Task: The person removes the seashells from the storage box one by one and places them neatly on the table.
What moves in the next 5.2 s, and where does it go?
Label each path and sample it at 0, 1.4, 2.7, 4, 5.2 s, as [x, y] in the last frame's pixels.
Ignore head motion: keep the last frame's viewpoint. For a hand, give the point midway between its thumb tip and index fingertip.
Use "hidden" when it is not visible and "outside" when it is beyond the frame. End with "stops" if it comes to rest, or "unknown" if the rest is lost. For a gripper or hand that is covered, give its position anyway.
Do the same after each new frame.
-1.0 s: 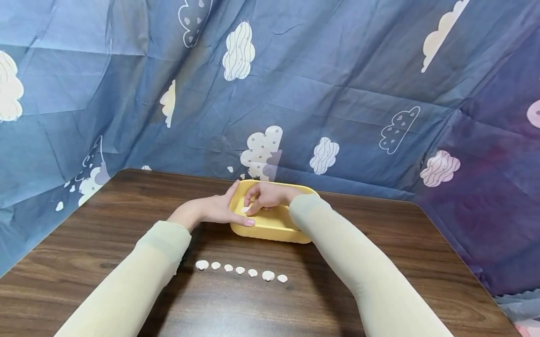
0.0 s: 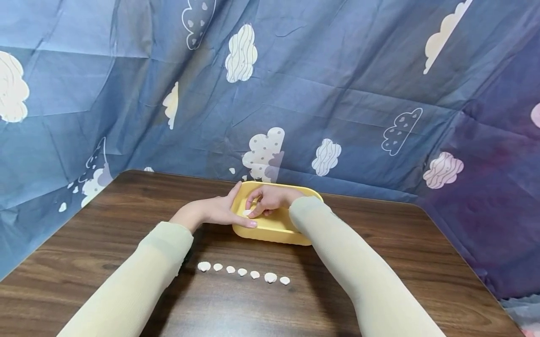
large white seashell: [246, 213] [248, 214] [289, 234] [303, 284] [305, 284]
right hand: [258, 214] [259, 216] [301, 240] [314, 291] [317, 284]

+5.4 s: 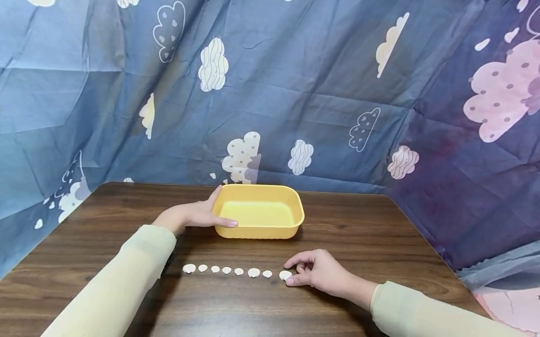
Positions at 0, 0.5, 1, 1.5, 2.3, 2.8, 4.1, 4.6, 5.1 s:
left hand: [236, 201] [236, 202] [237, 202] [235, 201] [232, 198] [232, 197] [205, 182] [205, 186] [230, 195]
right hand: [294, 277] [292, 278] [292, 278] [293, 275] [313, 198] [314, 201] [326, 187] [317, 189] [275, 208]

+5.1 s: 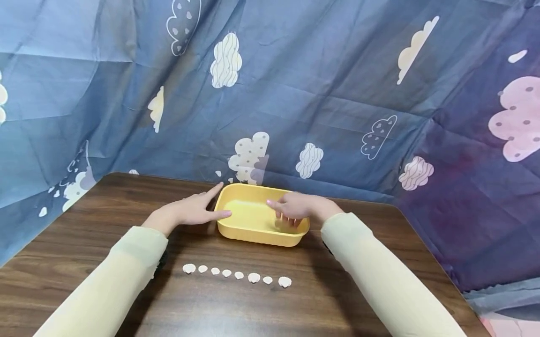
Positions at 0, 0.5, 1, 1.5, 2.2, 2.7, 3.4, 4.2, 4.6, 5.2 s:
small white seashell: hidden hidden hidden hidden hidden hidden [239, 212] [282, 216] [307, 260] [304, 283]
right hand: [281, 212] [252, 224] [241, 227] [241, 230] [247, 238] [252, 237] [246, 215] [287, 217] [311, 261] [308, 288]

